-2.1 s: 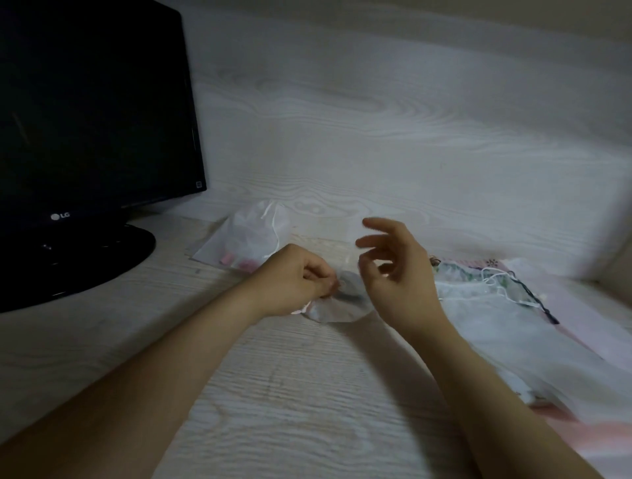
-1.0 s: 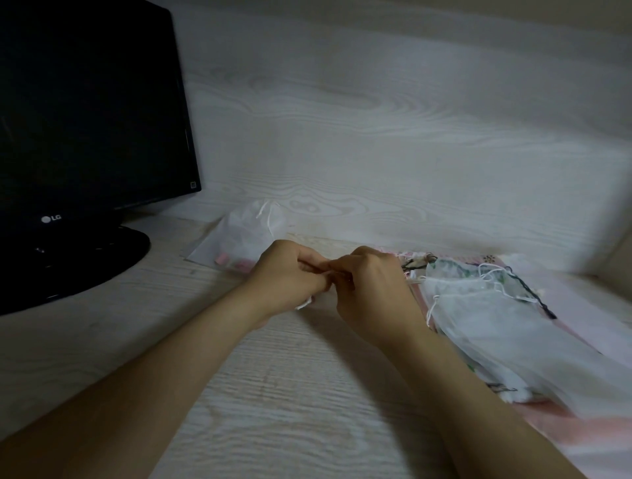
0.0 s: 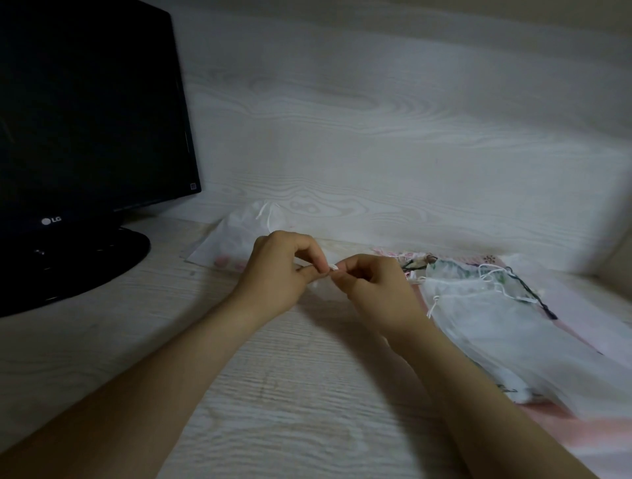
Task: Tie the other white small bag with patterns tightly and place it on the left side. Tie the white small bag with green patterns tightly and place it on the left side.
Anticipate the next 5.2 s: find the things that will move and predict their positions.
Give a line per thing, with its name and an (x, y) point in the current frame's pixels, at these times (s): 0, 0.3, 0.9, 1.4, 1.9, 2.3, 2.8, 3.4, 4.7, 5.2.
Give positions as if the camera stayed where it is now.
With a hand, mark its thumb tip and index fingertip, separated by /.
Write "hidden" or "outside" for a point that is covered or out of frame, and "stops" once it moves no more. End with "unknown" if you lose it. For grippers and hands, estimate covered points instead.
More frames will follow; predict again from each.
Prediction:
small white drawstring bag with dark pattern: (326, 281) (324, 265) (328, 263) (333, 262) (324, 271) (321, 274) (324, 271) (323, 249) (225, 239) (227, 242)
left hand: (330, 270)/(326, 270) (330, 273)/(324, 272) (336, 274)/(335, 264) (331, 272)/(324, 281) (298, 246)/(298, 266) (292, 262)/(269, 258) (273, 257)/(256, 259) (304, 271)/(316, 230) (286, 267)/(249, 248) (323, 297)/(330, 291)
right hand: (335, 270)/(331, 278) (336, 275)/(331, 282) (340, 275)/(334, 277) (340, 274)/(333, 279) (342, 270)/(337, 277) (345, 276)/(337, 273) (351, 273)/(346, 272) (356, 237)/(351, 241) (305, 289)/(304, 259) (357, 276)/(354, 267)

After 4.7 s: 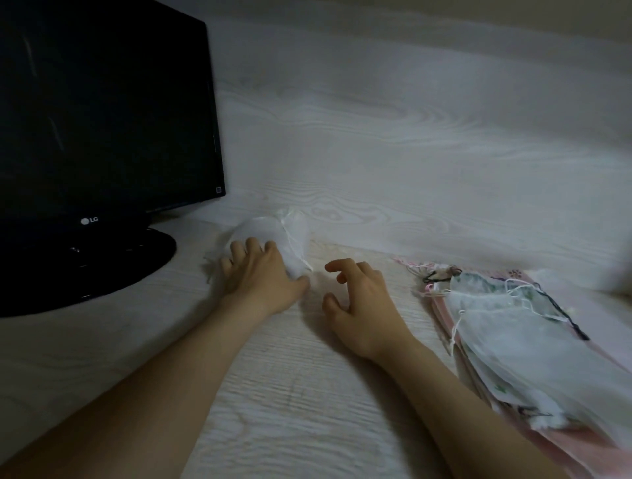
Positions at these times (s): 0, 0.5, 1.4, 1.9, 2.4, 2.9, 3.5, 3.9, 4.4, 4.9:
small white drawstring bag with dark pattern: (259, 247) (271, 255) stops
small white drawstring bag with faint green pattern: (545, 363) (545, 363) (522, 336) (449, 289) (409, 288) (366, 274) (357, 271) stops
left hand: (308, 274)/(272, 253) (346, 305)/(353, 300) (353, 304)/(361, 302) (335, 282)/(340, 208) (339, 268)/(348, 258) (326, 254)/(322, 253) (308, 254)/(316, 256) (291, 252)/(291, 262) (294, 239)/(281, 268) (276, 236)/(294, 247)
right hand: (329, 298)/(328, 267) (382, 286)/(378, 277) (447, 286)/(433, 255) (397, 284)/(361, 260) (362, 303)/(335, 270) (399, 275)/(392, 257) (399, 272)/(383, 272) (376, 286)/(376, 272) (404, 267)/(397, 257) (420, 254)/(413, 241)

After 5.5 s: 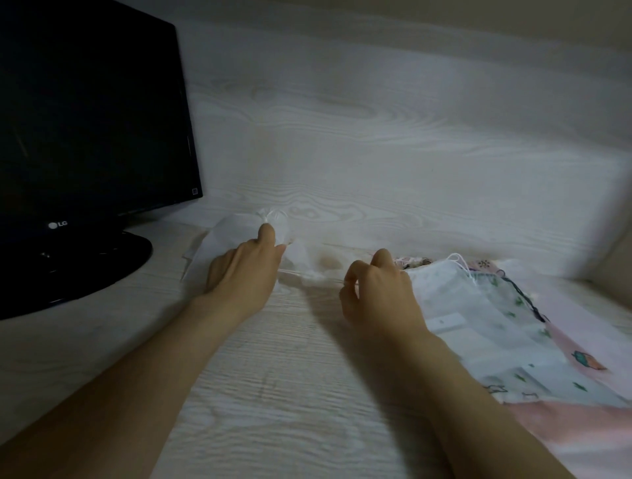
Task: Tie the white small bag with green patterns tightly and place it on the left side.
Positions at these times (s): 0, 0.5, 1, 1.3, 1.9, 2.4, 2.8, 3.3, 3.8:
small white drawstring bag with faint green pattern: (318, 264) (326, 266) (324, 267) (323, 268) (324, 264) (333, 266) (338, 269) (336, 280) (338, 290)
left hand: (281, 245)/(267, 248) (293, 267)/(272, 287) (300, 263)/(291, 280) (297, 243)/(282, 266) (314, 245)/(320, 232) (315, 279)/(337, 252) (328, 291)/(340, 247) (323, 290)/(347, 241) (325, 296)/(355, 248)
right hand: (349, 283)/(351, 284) (347, 301)/(355, 302) (357, 281)/(355, 287) (354, 278)/(349, 266) (337, 274)/(328, 248) (327, 289)/(313, 290) (338, 284)/(326, 292) (362, 260)/(357, 248) (328, 268)/(324, 292)

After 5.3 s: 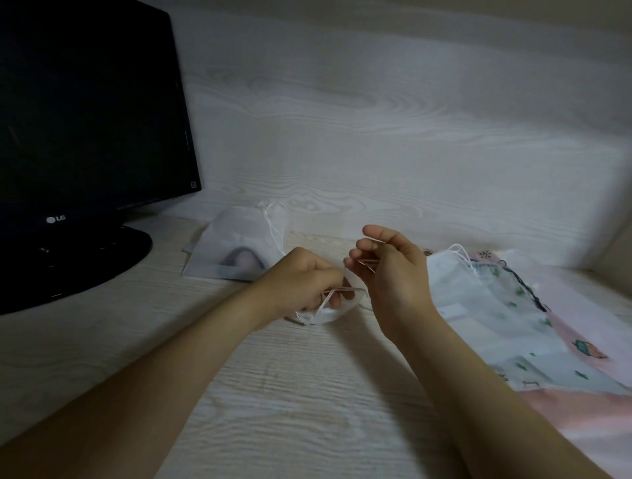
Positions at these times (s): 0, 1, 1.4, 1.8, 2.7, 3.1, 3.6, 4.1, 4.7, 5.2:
small white drawstring bag with faint green pattern: (332, 299) (319, 303) (315, 299) (324, 283) (329, 271) (327, 282) (329, 276) (329, 270) stops
left hand: (339, 285)/(343, 306) (339, 275)/(340, 284) (321, 278)/(323, 280) (318, 282)/(321, 258) (315, 237)/(318, 280) (319, 273)/(326, 287) (326, 261)/(330, 281) (324, 262)/(323, 285) (302, 267)/(305, 279) (310, 246)/(312, 263)
right hand: (376, 256)/(363, 233) (322, 277)/(331, 265) (320, 281)/(321, 278) (340, 266)/(338, 272) (344, 247)/(341, 264) (333, 257)/(323, 270) (348, 265)/(340, 273) (370, 279)/(349, 263) (340, 277)/(334, 279) (337, 267)/(332, 275)

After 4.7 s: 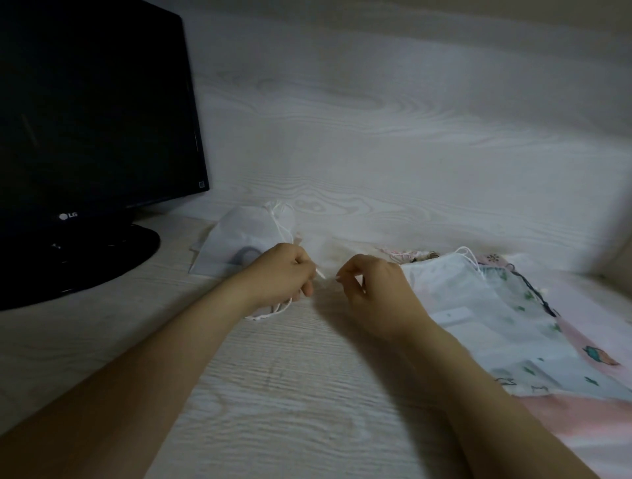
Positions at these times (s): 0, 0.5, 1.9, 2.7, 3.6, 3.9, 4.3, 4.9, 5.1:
small white drawstring bag with faint green pattern: (330, 270) (332, 271) (337, 281) (332, 291) (337, 293) (334, 290) (337, 294) (336, 286) (332, 286)
left hand: (308, 267)/(311, 279) (316, 246)/(318, 263) (325, 234)/(322, 247) (326, 256)/(327, 271) (342, 269)/(342, 278) (334, 275)/(332, 287) (330, 283)/(334, 293) (329, 269)/(333, 278) (328, 266)/(332, 275)
right hand: (345, 278)/(339, 280) (343, 268)/(338, 275) (339, 261)/(344, 281) (332, 265)/(332, 273) (351, 260)/(350, 269) (349, 275)/(341, 259) (347, 256)/(348, 254) (349, 261)/(351, 229) (338, 271)/(343, 227)

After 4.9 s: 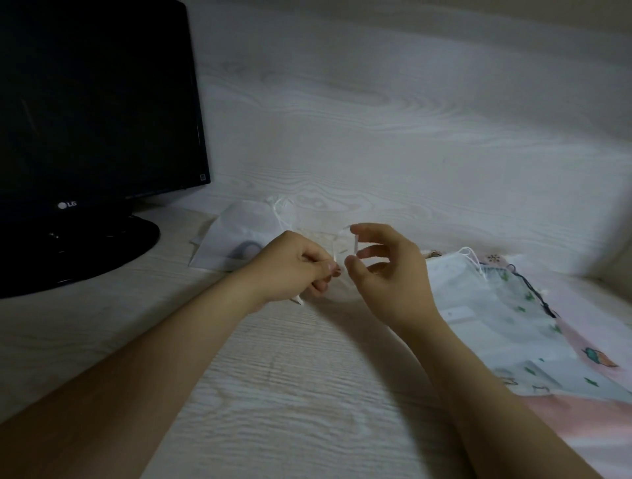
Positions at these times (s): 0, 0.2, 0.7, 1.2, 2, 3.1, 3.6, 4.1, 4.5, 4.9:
small white drawstring bag with faint green pattern: (338, 282) (334, 282) (333, 284) (332, 289) (335, 278) (338, 283) (338, 278) (338, 277) (330, 258) (338, 248)
left hand: (332, 265)/(335, 274) (330, 262)/(335, 271) (336, 259)/(342, 270) (326, 286)/(331, 285) (332, 269)/(333, 261) (312, 212)/(323, 234) (302, 209)/(284, 232) (300, 232)/(290, 239) (310, 224)/(310, 230) (327, 256)/(336, 232)
right hand: (352, 257)/(355, 226) (341, 267)/(347, 223) (330, 271)/(331, 261) (345, 271)/(328, 280) (346, 273)/(339, 279) (343, 266)/(340, 274) (353, 267)/(344, 269) (366, 276)/(355, 263) (363, 262)/(357, 254) (372, 225)/(367, 206)

